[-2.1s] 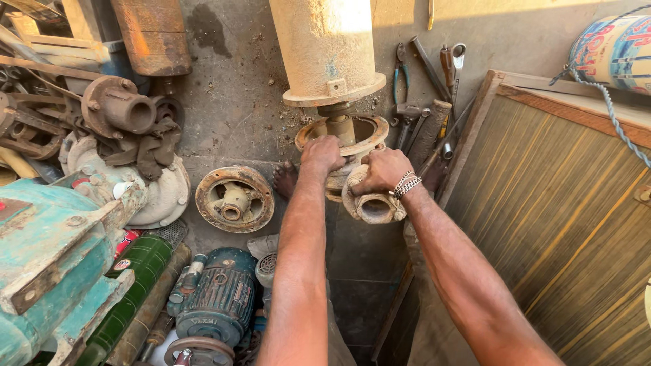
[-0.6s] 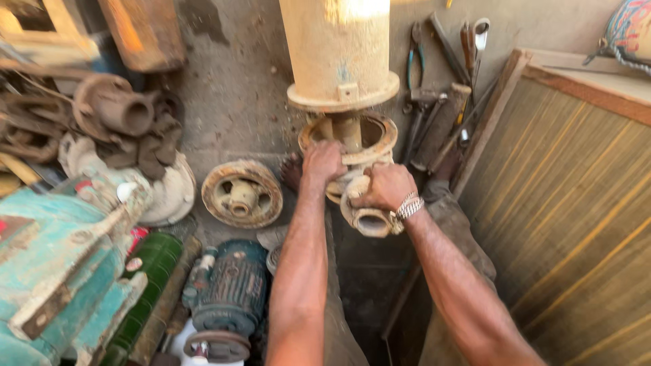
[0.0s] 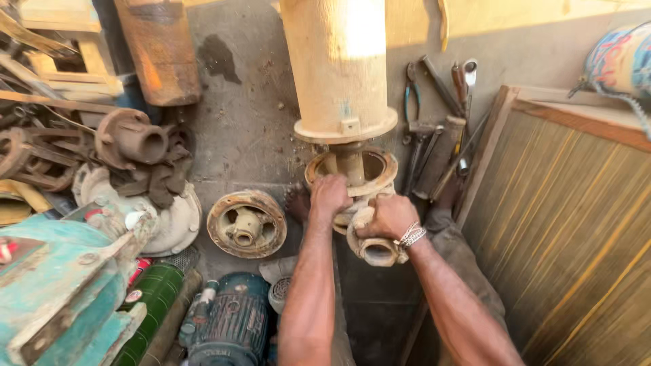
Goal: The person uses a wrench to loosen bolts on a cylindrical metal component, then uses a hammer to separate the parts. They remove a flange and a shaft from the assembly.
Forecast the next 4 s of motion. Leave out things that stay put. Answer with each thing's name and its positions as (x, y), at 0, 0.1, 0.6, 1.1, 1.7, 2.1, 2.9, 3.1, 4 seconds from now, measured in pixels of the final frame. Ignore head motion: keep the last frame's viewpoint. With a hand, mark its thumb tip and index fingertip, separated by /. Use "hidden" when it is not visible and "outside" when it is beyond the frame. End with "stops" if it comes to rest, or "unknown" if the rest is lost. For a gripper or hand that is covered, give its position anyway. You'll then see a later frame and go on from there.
pump casing with rusty rotor shaft: (357, 189) (357, 190) (357, 189) (359, 187) (363, 194) (370, 195) stops
left hand: (347, 187)/(346, 180) (348, 192)/(346, 186) (347, 197)/(348, 182) (323, 138)/(313, 135) (332, 141)/(322, 141) (339, 147)/(331, 148) (338, 148)/(337, 152) (332, 153)/(331, 157) (345, 182)/(332, 170)
right hand: (356, 230)/(374, 206) (357, 232)/(373, 206) (356, 232)/(371, 209) (354, 229)/(369, 209) (358, 229)/(372, 209) (376, 236)/(383, 210) (381, 238)/(386, 213) (380, 237)/(389, 213) (414, 216)/(413, 209)

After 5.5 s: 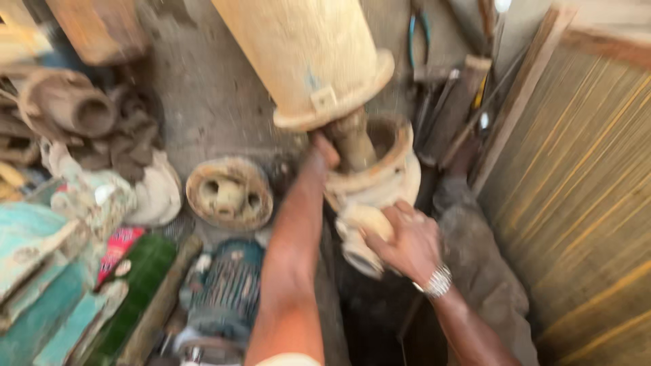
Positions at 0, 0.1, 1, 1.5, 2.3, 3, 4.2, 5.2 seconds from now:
pump casing with rusty rotor shaft: (368, 177) (371, 181) (389, 229) (361, 224) (307, 190) (331, 216) (321, 236) (374, 223)
left hand: (322, 110)/(344, 107) (327, 121)/(352, 116) (361, 194)/(379, 185) (325, 200)/(340, 184) (257, 187)/(271, 162) (304, 200)/(320, 187) (337, 227)/(327, 217) (355, 203)/(342, 183)
right hand: (360, 235)/(376, 220) (373, 242)/(384, 227) (405, 297)/(415, 277) (390, 294)/(394, 275) (370, 259)/(365, 241) (380, 279)/(376, 243) (302, 353)/(295, 326) (380, 363)/(395, 361)

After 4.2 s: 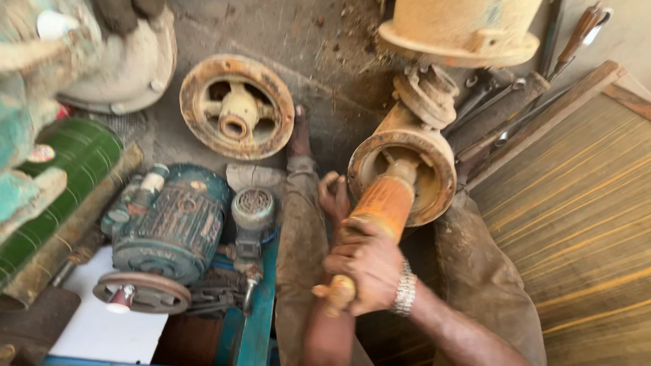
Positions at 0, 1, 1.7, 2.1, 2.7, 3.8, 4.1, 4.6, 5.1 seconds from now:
pump casing with rusty rotor shaft: (395, 189) (439, 191) (419, 183) (425, 192) (428, 190) (427, 186) (458, 184) (388, 202) (332, 209)
round spoked metal flange: (237, 108) (237, 108) (237, 108) (236, 107) (244, 32) outside outside stops
left hand: (354, 187)/(335, 174) (384, 168)/(375, 145) (226, 159)/(233, 156) (229, 127)/(243, 108) (280, 58)/(298, 54) (198, 32)/(219, 15) (339, 138)/(324, 143) (409, 241)/(385, 198) (384, 261)/(352, 209)
right hand: (344, 304)/(341, 275) (487, 320)/(497, 319) (382, 186)/(389, 159) (394, 191)/(395, 164) (399, 184)/(398, 169) (398, 174)/(398, 159) (478, 274)/(504, 257) (387, 315)/(398, 300) (361, 293)/(380, 300)

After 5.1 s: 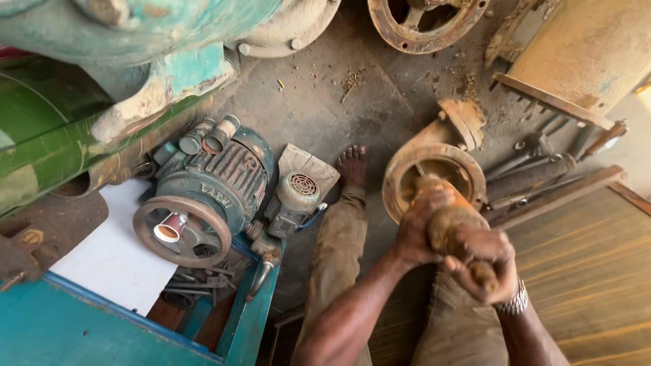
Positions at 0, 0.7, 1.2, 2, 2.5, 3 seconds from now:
pump casing with rusty rotor shaft: (435, 187) (419, 181) (445, 195) stops
left hand: (462, 245)/(449, 193) (379, 173)/(369, 157) (389, 190)/(383, 192) (396, 187)/(392, 192) (432, 197)/(416, 179) (437, 177)/(434, 173)
right hand: (452, 260)/(470, 268) (484, 239)/(488, 254) (512, 273)/(513, 277) (524, 288)/(526, 296) (530, 275)/(523, 279) (488, 190)/(473, 182)

